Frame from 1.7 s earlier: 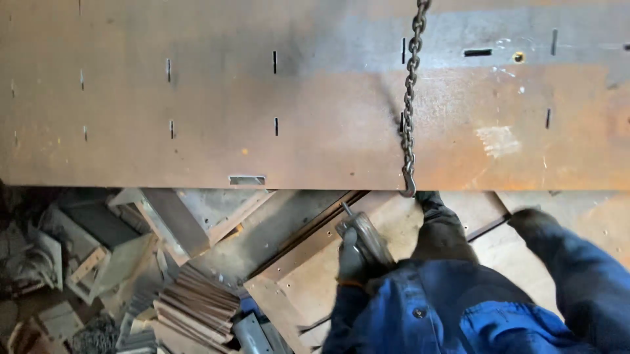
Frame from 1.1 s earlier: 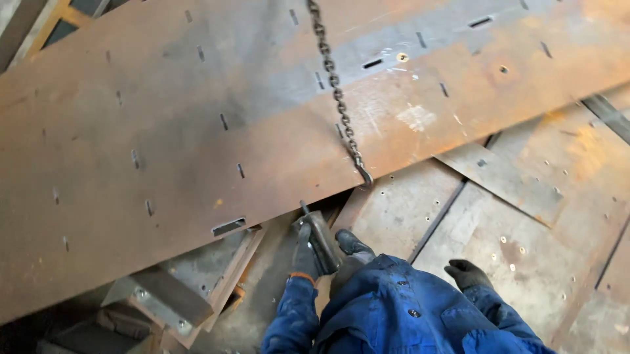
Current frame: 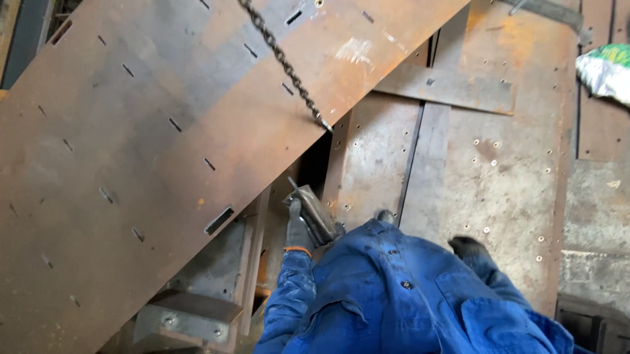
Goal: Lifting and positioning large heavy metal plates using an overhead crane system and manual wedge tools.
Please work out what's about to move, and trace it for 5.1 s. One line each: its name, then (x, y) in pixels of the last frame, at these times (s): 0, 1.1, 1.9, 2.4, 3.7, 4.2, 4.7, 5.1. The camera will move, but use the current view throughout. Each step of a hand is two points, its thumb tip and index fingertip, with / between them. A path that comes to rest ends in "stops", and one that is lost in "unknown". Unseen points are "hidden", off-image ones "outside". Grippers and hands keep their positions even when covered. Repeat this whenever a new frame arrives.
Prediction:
plastic-wrapped crane remote control: (314, 213) (224, 239) (221, 245) (211, 231) (220, 212) (281, 202) (308, 229) (317, 224)
large rusty slotted steel plate: (187, 123) (160, 155) (195, 187) (188, 145) (216, 142) (228, 136) (231, 128) (237, 116)
lifting chain with hook: (288, 69) (288, 69) (288, 69) (331, 98) (308, 119) (300, 124) (300, 122) (295, 114)
left hand: (294, 203)/(309, 200) (203, 238)/(218, 235) (199, 245)/(210, 235) (189, 228)/(204, 231) (206, 208)/(209, 209) (272, 200)/(277, 201) (297, 222)/(302, 228) (305, 220)/(311, 224)
right hand: (449, 252)/(448, 239) (436, 240)/(439, 236) (421, 232)/(427, 223) (327, 134)/(344, 127) (323, 138)/(336, 137) (318, 137)/(328, 137) (325, 144)/(334, 145) (325, 141)/(336, 142)

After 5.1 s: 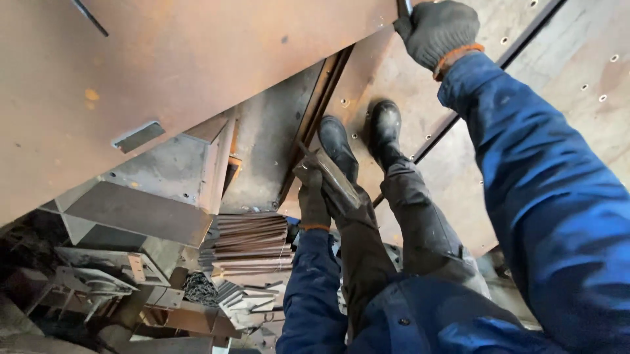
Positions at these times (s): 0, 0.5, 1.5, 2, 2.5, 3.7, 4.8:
plastic-wrapped crane remote control: (332, 180) (326, 179) (318, 228) (280, 248) (197, 246) (56, 262) outside
large rusty slotted steel plate: (157, 59) (167, 71) hidden hidden hidden hidden hidden
lifting chain with hook: (405, 8) (455, 26) hidden hidden hidden hidden hidden
left hand: (315, 176)/(321, 170) (302, 170)/(314, 160) (290, 222)/(303, 209) (240, 252)/(262, 223) (149, 263)/(174, 228) outside/(19, 234) outside
right hand: (398, 22)/(420, 28) (403, 25)/(424, 33) (410, 67)/(422, 59) (462, 194)/(471, 190) (467, 225)/(464, 223) (311, 345)/(322, 314) (212, 328)/(179, 309)

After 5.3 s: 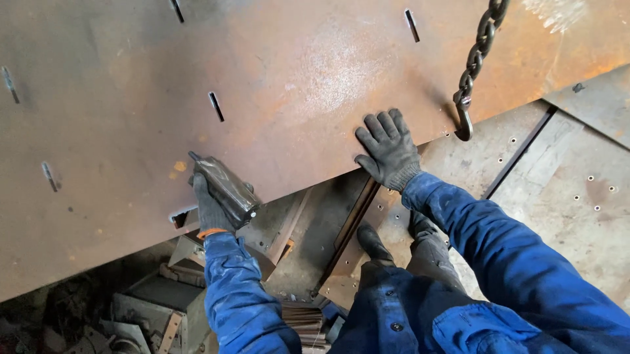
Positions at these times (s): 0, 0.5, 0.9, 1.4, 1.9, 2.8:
plastic-wrapped crane remote control: (227, 189) (230, 188) (228, 198) (220, 205) (227, 197) (239, 172)
large rusty slotted steel plate: (246, 93) (250, 93) (259, 99) (251, 114) (250, 115) (294, 146)
left hand: (196, 178)/(214, 168) (201, 181)/(217, 171) (203, 187)/(216, 181) (190, 195)/(209, 185) (195, 187)/(212, 176) (210, 168)/(209, 164)
right hand: (357, 161)/(359, 128) (356, 159)/(360, 131) (354, 173)/(358, 141) (349, 184)/(352, 152) (339, 160)/(344, 129) (345, 143)/(357, 113)

